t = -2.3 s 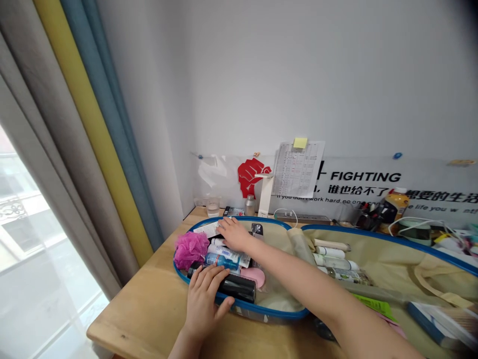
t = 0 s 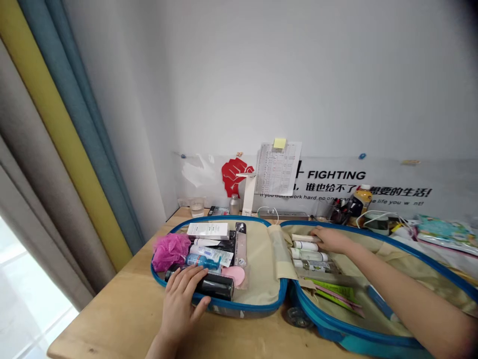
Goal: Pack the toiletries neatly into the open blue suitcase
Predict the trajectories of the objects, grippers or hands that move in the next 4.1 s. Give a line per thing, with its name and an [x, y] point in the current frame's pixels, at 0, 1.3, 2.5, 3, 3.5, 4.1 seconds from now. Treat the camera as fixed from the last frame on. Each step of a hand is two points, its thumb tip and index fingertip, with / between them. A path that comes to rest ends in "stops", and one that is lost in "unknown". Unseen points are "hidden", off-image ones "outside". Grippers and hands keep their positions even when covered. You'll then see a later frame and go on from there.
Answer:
beige cosmetic tube: [305, 238] [199, 238] [211, 242] stops
translucent bottle with white cap: [314, 255] [314, 255] [314, 255] [313, 253] [227, 245] [201, 250]
right hand: [311, 242]/[311, 237] [198, 243]/[199, 235] [301, 242]/[301, 237] [306, 247]/[314, 247] [233, 254]/[234, 247] [206, 247]/[207, 241]

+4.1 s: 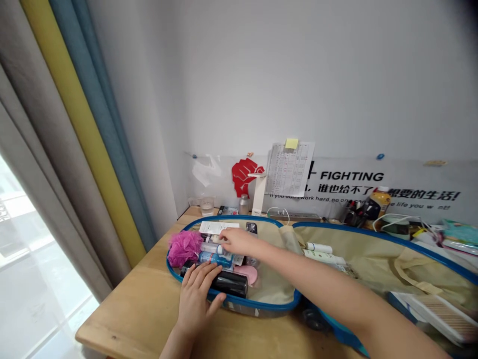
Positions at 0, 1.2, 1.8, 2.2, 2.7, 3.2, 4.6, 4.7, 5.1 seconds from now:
small white bottle: [320, 248] [320, 248] [233, 253] [210, 260] stops
small white and orange box: hidden hidden [318, 250] [318, 250] [318, 250] [319, 250] [257, 240] [249, 237] [219, 235]
right hand: [219, 246]/[219, 240] [316, 250]/[318, 248] [235, 258]/[237, 252] [215, 261]/[215, 258] [316, 239]/[317, 238] [325, 260]/[324, 256] [261, 240]/[266, 241] [252, 238]/[256, 239] [221, 233]/[224, 232]

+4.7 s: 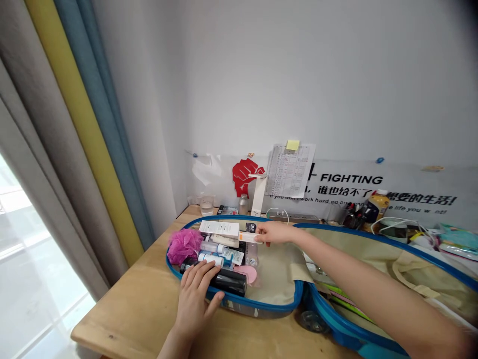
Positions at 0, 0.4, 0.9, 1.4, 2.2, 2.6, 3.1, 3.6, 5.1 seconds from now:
small white and orange box: [249, 237] [219, 234] [220, 229] [235, 245] stops
white and pale green tube: [309, 258] [309, 258] [309, 258] [309, 258] [309, 258] [322, 259] [325, 247] [266, 237] [252, 249]
small clear labelled bottle: [314, 268] [314, 268] [314, 268] [314, 268] [314, 268] [314, 268] [314, 268] hidden [330, 225]
right hand: [252, 238]/[256, 239] [220, 233]/[224, 232] [221, 236]/[224, 235] [239, 242]/[243, 244] [274, 222]/[276, 221] [322, 261]/[322, 260] [326, 246]/[330, 251] [254, 237]/[256, 241] [320, 223]/[318, 220]

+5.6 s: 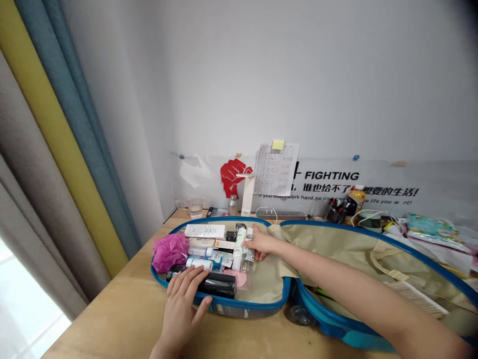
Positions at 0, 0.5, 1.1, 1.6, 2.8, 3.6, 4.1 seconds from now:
green and pink packet: [334, 288] [334, 288] hidden hidden [230, 251] stops
right hand: [242, 244]/[245, 246] [287, 234]/[279, 229] unknown

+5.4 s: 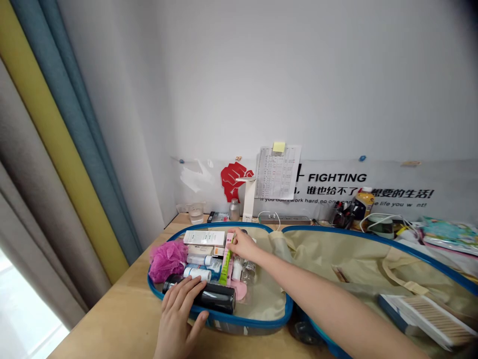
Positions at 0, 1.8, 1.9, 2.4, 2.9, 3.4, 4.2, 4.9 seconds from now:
green and pink packet: [357, 330] [357, 330] [357, 330] [342, 307] [261, 243] [231, 260] stops
right hand: [224, 243]/[226, 239] [328, 293]/[331, 299] [345, 315]/[345, 320] [352, 309]/[337, 302] [260, 228]/[258, 221] [231, 245]/[233, 240] [240, 227]/[242, 225] [349, 252]/[351, 257]

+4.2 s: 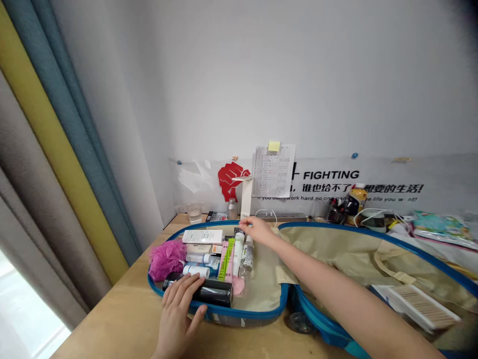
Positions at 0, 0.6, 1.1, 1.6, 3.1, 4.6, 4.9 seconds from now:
small metal tweezers: [333, 266] [333, 266] hidden hidden [246, 258] [240, 280] [235, 280]
right hand: [237, 225]/[239, 223] [342, 246]/[344, 250] unknown

